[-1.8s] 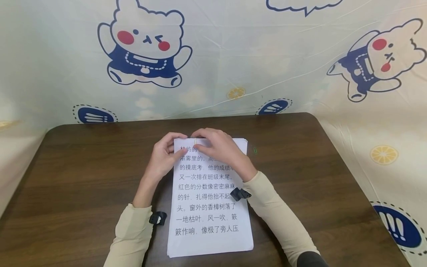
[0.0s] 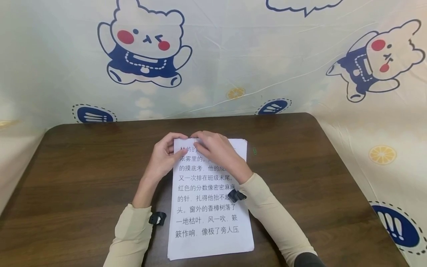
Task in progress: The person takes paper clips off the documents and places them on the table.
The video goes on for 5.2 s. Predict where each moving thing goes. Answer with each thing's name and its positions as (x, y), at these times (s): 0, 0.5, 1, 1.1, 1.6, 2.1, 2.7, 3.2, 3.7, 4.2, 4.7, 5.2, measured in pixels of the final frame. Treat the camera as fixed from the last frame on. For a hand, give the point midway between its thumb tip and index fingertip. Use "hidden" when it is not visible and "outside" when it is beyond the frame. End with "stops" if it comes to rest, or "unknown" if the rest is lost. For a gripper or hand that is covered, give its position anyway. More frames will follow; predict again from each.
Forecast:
yellow paper clip: hidden hidden (196, 138) (197, 137) (197, 135) (207, 128) (219, 126) (227, 126) (236, 127) (245, 128) (252, 130) (255, 135)
right hand: (186, 141) (187, 139) (187, 136) (187, 136) (188, 133) (198, 124) (210, 121) (219, 123) (228, 124) (237, 125) (244, 127) (247, 132)

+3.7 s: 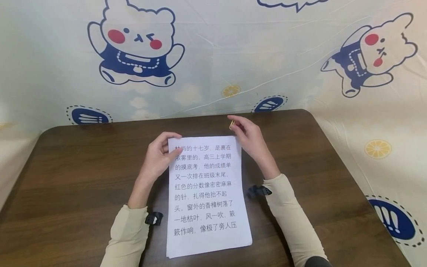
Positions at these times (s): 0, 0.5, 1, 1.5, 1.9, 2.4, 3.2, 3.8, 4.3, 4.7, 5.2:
yellow paper clip: (232, 125) (240, 126) (247, 128) (251, 133) (253, 137) (255, 142) (257, 145) stops
right hand: (223, 122) (232, 123) (239, 125) (242, 130) (244, 134) (247, 139) (252, 143) stops

